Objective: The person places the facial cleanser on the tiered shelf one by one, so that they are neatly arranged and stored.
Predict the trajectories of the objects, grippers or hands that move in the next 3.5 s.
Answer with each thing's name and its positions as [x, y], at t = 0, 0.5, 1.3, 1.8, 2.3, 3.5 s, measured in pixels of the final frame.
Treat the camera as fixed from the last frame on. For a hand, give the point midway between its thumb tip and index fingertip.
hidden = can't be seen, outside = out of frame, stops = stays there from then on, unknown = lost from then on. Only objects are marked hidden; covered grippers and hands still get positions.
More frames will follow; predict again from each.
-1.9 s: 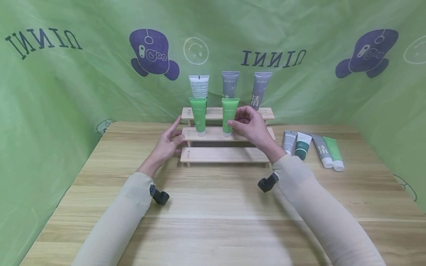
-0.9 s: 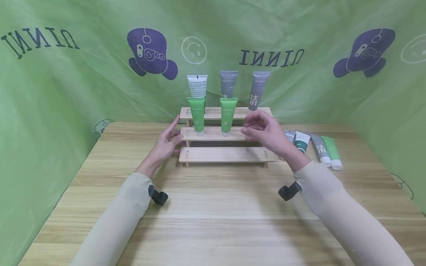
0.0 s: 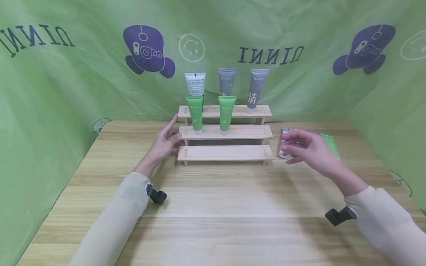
right hand: [283, 145] [305, 152] [341, 153] [350, 152] [347, 151] unknown

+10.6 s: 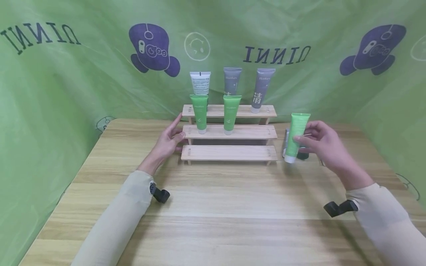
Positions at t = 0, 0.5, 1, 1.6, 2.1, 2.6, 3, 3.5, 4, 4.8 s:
light green cleanser tube: [296, 137] [278, 127] [267, 116] [260, 113] stops
right hand: [300, 134] [283, 124] [271, 113] [264, 109] [264, 110] [264, 112] [264, 113] [270, 115] [285, 120] [313, 133]

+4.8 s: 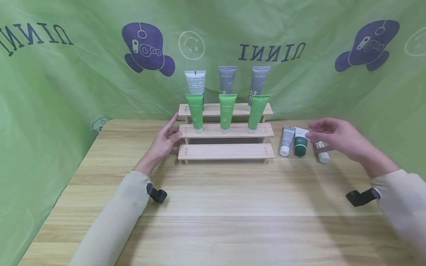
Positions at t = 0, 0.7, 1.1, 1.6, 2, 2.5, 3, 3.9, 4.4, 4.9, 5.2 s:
right hand: [309, 131] [330, 137] [333, 140] [330, 141] [326, 140] [322, 144] stops

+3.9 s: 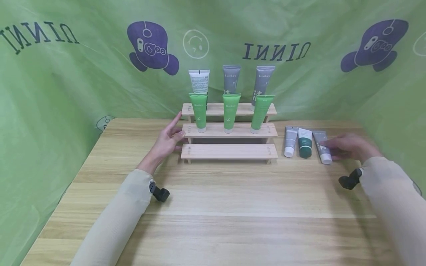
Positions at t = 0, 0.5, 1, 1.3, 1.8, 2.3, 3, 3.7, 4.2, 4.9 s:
gray cleanser tube with large white characters: [323, 147] [322, 147] [323, 147] [325, 146] [330, 146] [328, 144] [306, 143] [277, 147] [254, 143] [226, 139]
right hand: [326, 147] [325, 146] [325, 147] [327, 146] [330, 147] [331, 145] [309, 143] [280, 148] [257, 145] [229, 142]

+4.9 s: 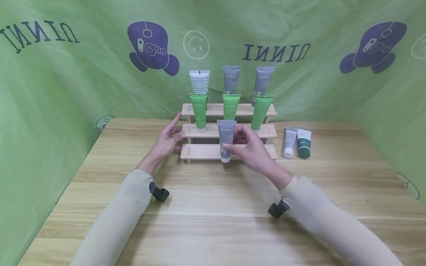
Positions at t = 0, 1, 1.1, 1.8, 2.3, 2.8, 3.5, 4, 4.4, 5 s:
gray cleanser tube with large white characters: [226, 140] [201, 136] stops
right hand: [229, 142] [203, 136] [203, 136] [200, 138] [200, 138] [201, 138] [201, 139] [208, 142] [227, 148] [260, 157]

